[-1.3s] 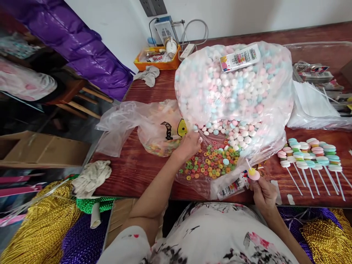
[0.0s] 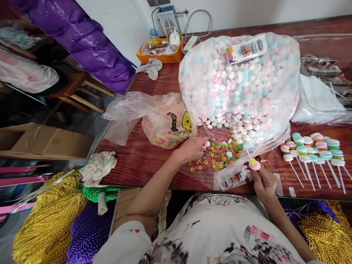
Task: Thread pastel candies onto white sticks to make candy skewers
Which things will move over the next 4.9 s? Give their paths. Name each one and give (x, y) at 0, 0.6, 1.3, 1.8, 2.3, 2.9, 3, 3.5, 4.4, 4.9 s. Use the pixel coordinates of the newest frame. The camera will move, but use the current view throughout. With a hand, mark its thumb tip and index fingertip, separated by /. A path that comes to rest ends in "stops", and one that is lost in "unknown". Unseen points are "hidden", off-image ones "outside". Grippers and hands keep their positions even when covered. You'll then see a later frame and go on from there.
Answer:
white stick with pink candy and yellow ring: (254, 164) (253, 162) (254, 163) (254, 163) (251, 168) (224, 166) (224, 167) (225, 166) (215, 165) (217, 168)
pale pink round candy: hidden hidden hidden (207, 138) (208, 141) (205, 151) (205, 150) (207, 151) hidden hidden
left hand: (203, 148)/(207, 146) (197, 137)/(199, 131) (201, 137)/(204, 138) (208, 139)/(208, 140) (209, 143)/(210, 139) (206, 155)/(203, 145) (208, 156)/(203, 146) (211, 154)/(208, 146) (205, 158)/(210, 152) (212, 168)/(219, 160)
right hand: (254, 171)/(249, 171) (253, 170)/(250, 170) (255, 170)/(251, 171) (254, 170)/(251, 172) (251, 175)/(247, 179) (229, 173)/(223, 175) (229, 174)/(223, 175) (229, 173)/(223, 174) (215, 173)/(211, 179) (216, 173)/(213, 181)

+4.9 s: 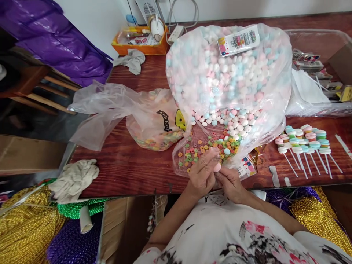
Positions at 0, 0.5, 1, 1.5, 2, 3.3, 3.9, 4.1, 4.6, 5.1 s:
white stick with pink candy and yellow ring: (217, 166) (241, 154) (229, 162) (217, 165) (216, 167) (227, 161) (220, 165) (219, 166) (224, 164) (219, 165)
pale pink round candy: hidden (238, 147) (225, 155) (211, 160) (211, 161) (223, 155) (215, 160) (213, 161) (217, 160) (214, 159)
orange candy ring: hidden hidden hidden hidden hidden hidden (203, 149) (202, 154) (211, 158) (211, 157)
left hand: (212, 168)/(221, 159) (190, 154)/(195, 146) (197, 145)/(199, 142) (203, 157)/(196, 152) (203, 161)/(200, 160) (201, 147)/(206, 143) (202, 151)/(201, 142) (201, 157)/(199, 149) (209, 162)/(212, 160) (208, 161)/(211, 158)
right hand: (216, 172)/(213, 181) (239, 163)/(239, 172) (230, 171)/(230, 179) (222, 172)/(220, 179) (220, 173)/(221, 185) (229, 170)/(228, 177) (224, 172)/(221, 177) (223, 173)/(220, 179) (228, 171)/(225, 175) (222, 173)/(222, 182)

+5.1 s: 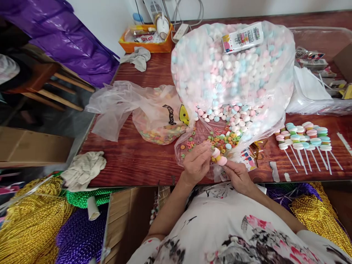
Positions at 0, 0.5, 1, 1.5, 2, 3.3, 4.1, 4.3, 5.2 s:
white stick with pink candy and yellow ring: (221, 159) (221, 159) (221, 162) (222, 164) (225, 166) (262, 152) (236, 151) (229, 151) (225, 156)
pale pink round candy: (216, 153) (216, 155) (215, 159) (218, 163) (223, 165) (262, 148) (232, 148) (226, 149) (222, 152)
orange candy ring: (212, 150) (210, 152) hidden hidden hidden (261, 145) (230, 144) (223, 147) (219, 149)
white round candy: hidden hidden hidden hidden hidden hidden (225, 131) (215, 135) (208, 136)
left hand: (210, 154)/(213, 151) (208, 152)/(214, 147) (207, 154)/(212, 151) (211, 159)/(216, 159) (218, 161)/(223, 162) (248, 128)/(245, 133) (223, 130)/(221, 121) (217, 140)/(214, 131) (210, 139)/(205, 133)
right hand: (223, 166)/(223, 175) (224, 166)/(221, 171) (223, 169)/(222, 176) (225, 169)/(224, 177) (226, 171)/(223, 178) (260, 158)/(257, 166) (238, 159)/(239, 169) (230, 157)/(231, 167) (227, 163)/(226, 172)

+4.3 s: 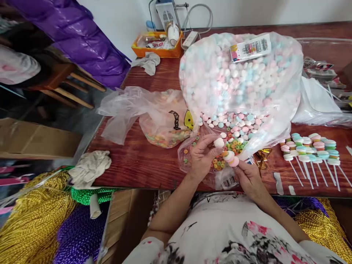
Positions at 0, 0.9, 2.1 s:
left hand: (221, 148)/(218, 139) (215, 147)/(210, 140) (217, 154)/(222, 148)
right hand: (233, 166)/(233, 175) (230, 171)/(228, 180) (234, 168)/(230, 176)

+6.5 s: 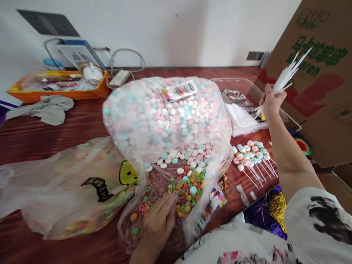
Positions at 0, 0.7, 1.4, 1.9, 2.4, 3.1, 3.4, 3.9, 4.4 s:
bunch of white sticks: (285, 78) (275, 183) (269, 188) (256, 178) (259, 183) (263, 192) (264, 191) hidden hidden
left hand: (171, 205)/(178, 196) (179, 217)/(187, 210) (179, 217)/(185, 211) (174, 202)/(181, 196) (184, 171)/(186, 173) (191, 176)/(192, 177) (200, 164)/(202, 167) (199, 170)/(200, 171) (178, 195)/(174, 185)
right hand: (265, 82)/(258, 85) (246, 178)/(245, 179) (244, 180)/(240, 178) (241, 177)/(237, 178) unknown

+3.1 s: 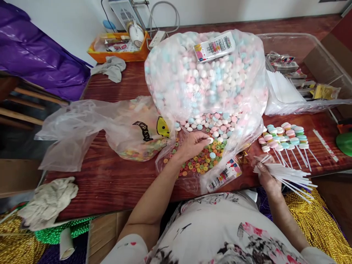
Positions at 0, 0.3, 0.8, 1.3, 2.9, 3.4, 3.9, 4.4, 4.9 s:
bunch of white sticks: (284, 175) (286, 175) hidden hidden hidden (233, 172) (236, 157) (219, 174) (219, 178)
single white stick: hidden hidden hidden hidden hidden (205, 165) (212, 155) (204, 168) (196, 174)
white and blue round candy: hidden hidden hidden (198, 151) (193, 159) (191, 156) (216, 158) (210, 171) (203, 176)
left hand: (211, 141)/(212, 143) (221, 133)/(223, 136) (219, 138)/(220, 140) (198, 152)/(196, 144) (197, 164)/(194, 162) (189, 166)/(195, 164) (187, 175)/(191, 167) (189, 163)/(192, 163) (182, 174)/(179, 168)
right hand: (256, 162)/(253, 161) (259, 162)/(260, 162) unknown

